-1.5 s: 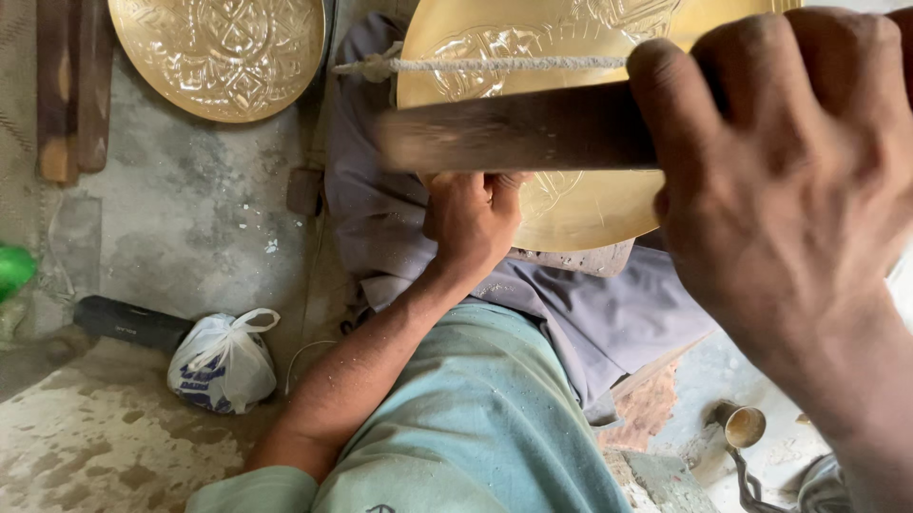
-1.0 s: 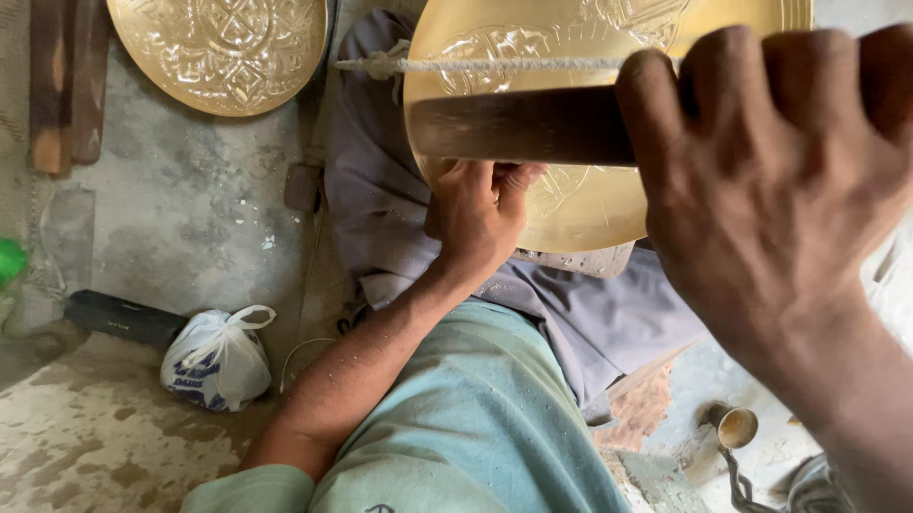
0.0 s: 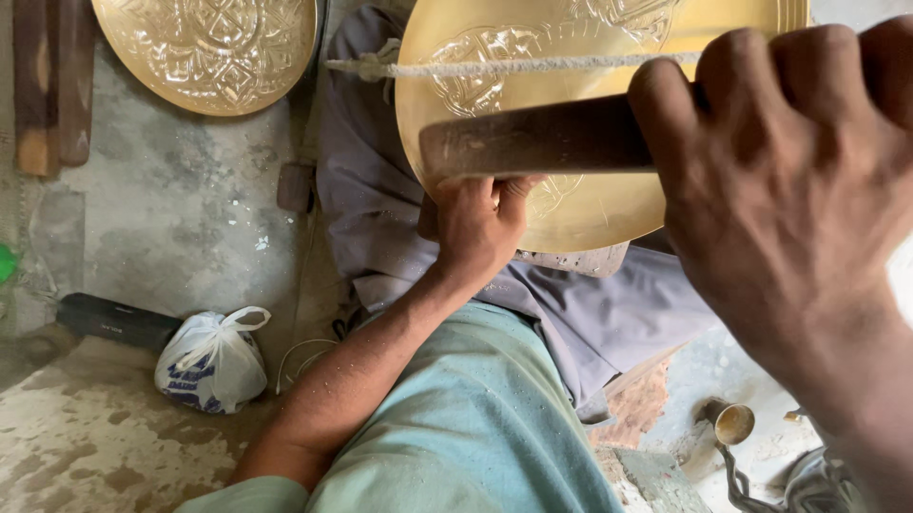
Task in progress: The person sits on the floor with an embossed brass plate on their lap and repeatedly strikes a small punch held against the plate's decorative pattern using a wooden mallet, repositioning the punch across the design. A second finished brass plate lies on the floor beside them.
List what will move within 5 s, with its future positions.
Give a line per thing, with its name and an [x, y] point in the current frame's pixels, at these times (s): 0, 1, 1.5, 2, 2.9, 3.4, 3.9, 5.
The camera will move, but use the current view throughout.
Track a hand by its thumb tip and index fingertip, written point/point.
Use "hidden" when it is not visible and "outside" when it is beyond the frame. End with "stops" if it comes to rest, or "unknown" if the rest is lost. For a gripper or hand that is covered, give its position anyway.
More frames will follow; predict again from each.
wooden bar mallet: [606, 134] [591, 94] [611, 108] [634, 140] [577, 146] [595, 180] [638, 209] [683, 205]
small metal punch: hidden [511, 166] [516, 171] hidden hidden hidden hidden [548, 160]
left hand: [541, 172]/[527, 165] [547, 177]/[532, 169] [553, 181]/[535, 175] [552, 186]/[534, 176] [543, 197]/[532, 187] [533, 197]/[521, 183] [515, 197]/[498, 187] [535, 172]/[562, 148]
right hand: [687, 128]/[695, 103] [740, 169]/[714, 106] [725, 155]/[712, 92] [730, 172]/[710, 110] [717, 177]/[708, 142] [701, 180]/[694, 158] [702, 209]/[718, 191] [628, 276]/[696, 259]

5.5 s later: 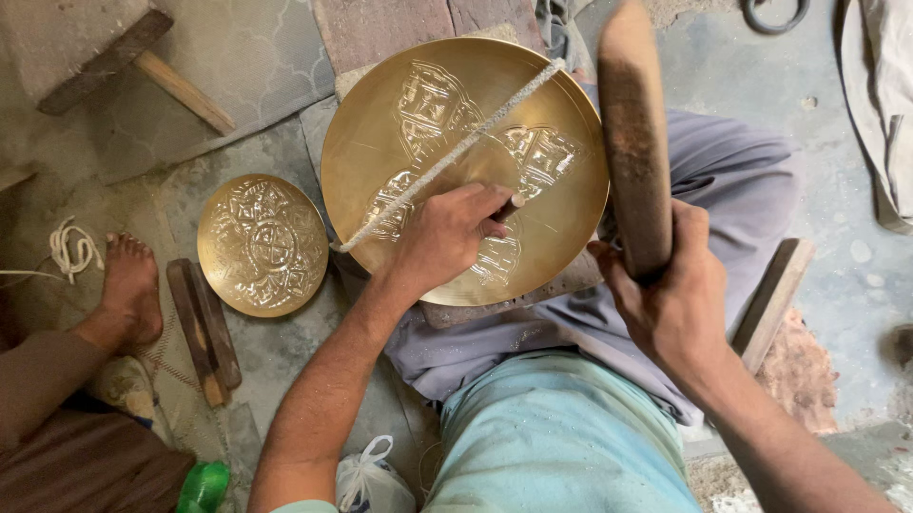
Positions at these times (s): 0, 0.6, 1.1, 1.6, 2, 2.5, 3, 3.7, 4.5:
wooden bar mallet: [638, 164] [643, 177] [650, 155] [606, 167] [595, 189] [664, 150] [652, 161] [641, 307] [641, 307]
small metal punch: [509, 207] [508, 210] [510, 208] [511, 209] [511, 214] [525, 207] [523, 210] [330, 322] [350, 327]
left hand: [496, 224]/[506, 201] [491, 226]/[505, 203] [491, 227]/[505, 202] [498, 228]/[506, 205] [497, 229]/[511, 202] [510, 229]/[521, 198] [513, 232]/[520, 200] [347, 311]/[325, 315] [365, 314]/[341, 322]
right hand: [607, 250]/[656, 206] [611, 255]/[651, 216] [606, 238]/[652, 194] [615, 240]/[647, 194] [608, 242]/[644, 201] [623, 234]/[657, 198] [631, 241]/[664, 207] [646, 166]/[652, 149] [699, 95]/[678, 101]

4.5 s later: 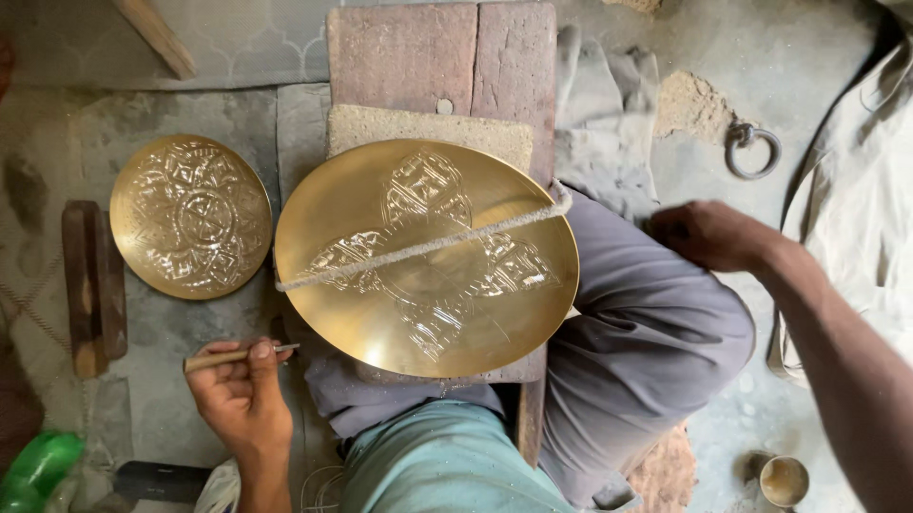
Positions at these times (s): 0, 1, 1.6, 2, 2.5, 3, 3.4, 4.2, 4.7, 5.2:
wooden bar mallet: [529, 420] [529, 420] [571, 416] [657, 336] [562, 300] [554, 329] [595, 331] [528, 336] [530, 354] [476, 338]
small metal punch: [240, 355] [264, 352] [370, 318] [433, 269] [447, 276] [444, 284] [441, 289] [432, 298] [432, 298] [386, 308]
left hand: [262, 346]/[232, 346] [281, 348]/[261, 340] [403, 313]/[375, 278] [450, 291]/[431, 264] [458, 298]/[446, 266] [452, 307]/[441, 278] [445, 309]/[440, 277] [441, 313]/[437, 283] [434, 313]/[424, 291] [415, 313]/[394, 301]
right hand: [642, 235]/[626, 229] [630, 325]/[639, 309] [556, 362]/[578, 316] [627, 366]/[670, 320] [641, 296]/[632, 259] [613, 305]/[613, 272] [609, 310]/[612, 272] [622, 329]/[622, 295] [625, 358]/[603, 313] [603, 332]/[566, 271]

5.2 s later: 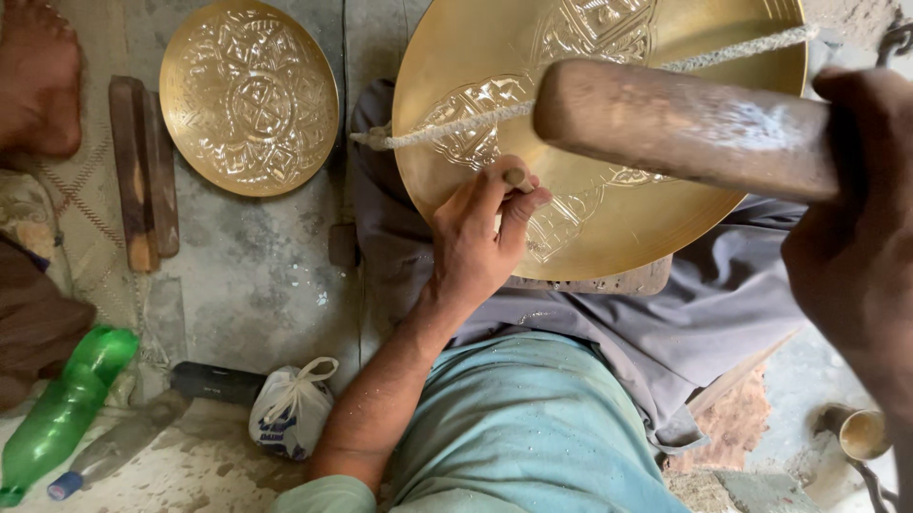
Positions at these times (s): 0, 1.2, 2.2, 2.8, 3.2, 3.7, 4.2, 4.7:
wooden bar mallet: [749, 143] [689, 127] [745, 131] [766, 137] [759, 159] [712, 181] [700, 206] [714, 143]
small metal punch: [512, 181] [508, 175] [519, 182] [524, 181] [528, 182] [531, 189] [518, 182] [505, 175]
right hand: [831, 191]/[831, 89] [777, 173]/[753, 99] [786, 190]/[777, 101] [811, 199]/[780, 122] [799, 214]/[779, 138] [793, 217]/[771, 140] [780, 238]/[768, 172] [747, 234]/[769, 133]

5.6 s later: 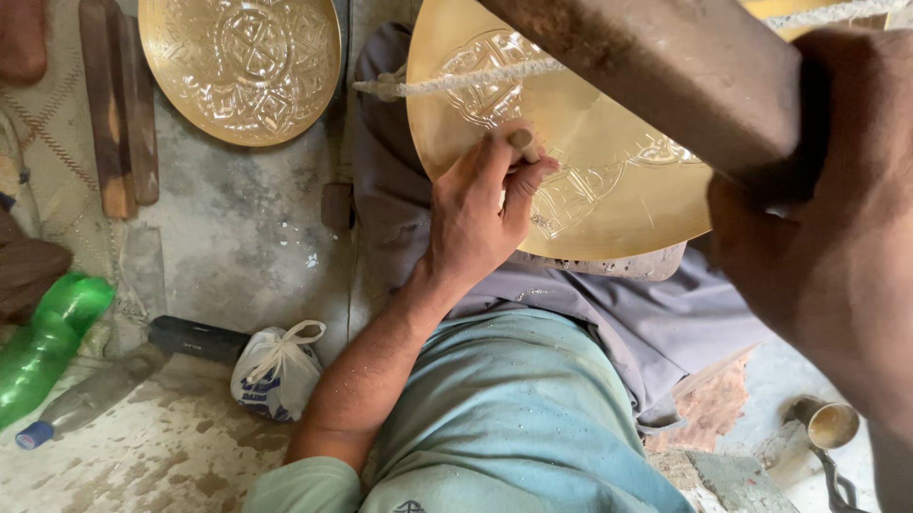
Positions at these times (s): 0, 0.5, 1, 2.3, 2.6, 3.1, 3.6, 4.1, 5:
wooden bar mallet: [699, 78] [654, 123] [662, 128] [658, 99] [655, 136] [669, 106] [658, 152] [657, 170] [834, 269]
small metal punch: [525, 145] hidden hidden [523, 149] [524, 149] [526, 149] hidden hidden [538, 191]
left hand: [555, 161]/[531, 139] [549, 164]/[526, 156] [548, 165]/[532, 150] [547, 167]/[528, 150] [548, 167]/[526, 156] [547, 168]/[530, 152] [535, 170]/[524, 155] [532, 169]/[525, 148] [567, 195]/[550, 158]
right hand: [735, 169]/[791, 72] [733, 159]/[737, 74] [743, 164]/[744, 79] [746, 181]/[749, 96] [755, 177]/[752, 87] [755, 184]/[751, 100] [733, 193]/[730, 118] [738, 209]/[742, 138] [761, 285]/[779, 280]

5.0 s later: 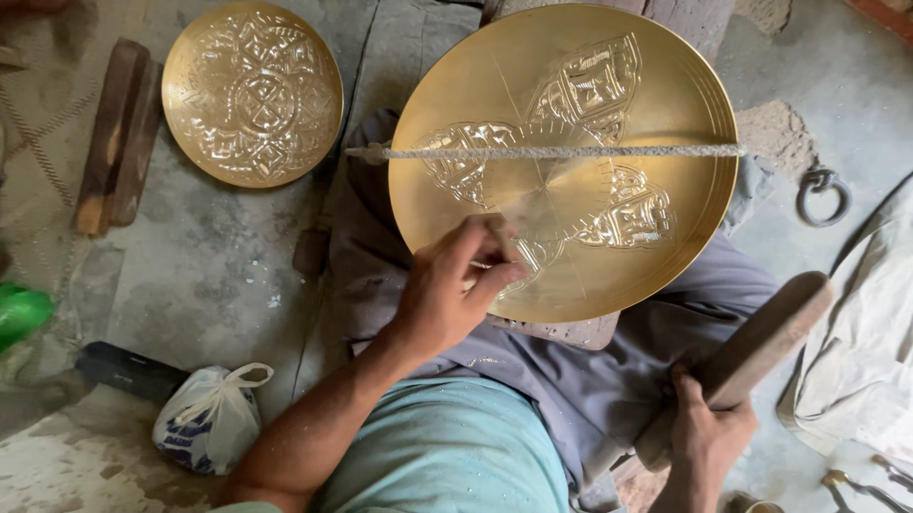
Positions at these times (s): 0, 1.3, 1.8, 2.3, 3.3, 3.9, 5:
wooden bar mallet: [742, 363] [700, 257] [691, 259] [696, 268] [692, 244] [708, 282] [650, 292]
small metal punch: [492, 262] [535, 245] [535, 249] [541, 250] [523, 244] [491, 237] [509, 247]
left hand: [517, 269]/[504, 237] [549, 269]/[539, 242] [547, 274]/[539, 243] [546, 274]/[542, 246] [533, 273]/[528, 242] [506, 259]/[497, 210] [510, 273]/[516, 236]
right hand: [684, 371]/[700, 369] [768, 291]/[776, 216] [759, 287]/[791, 220] [765, 316]/[762, 240] [651, 308]/[700, 257] [631, 325]/[675, 298] [609, 304]/[651, 307]

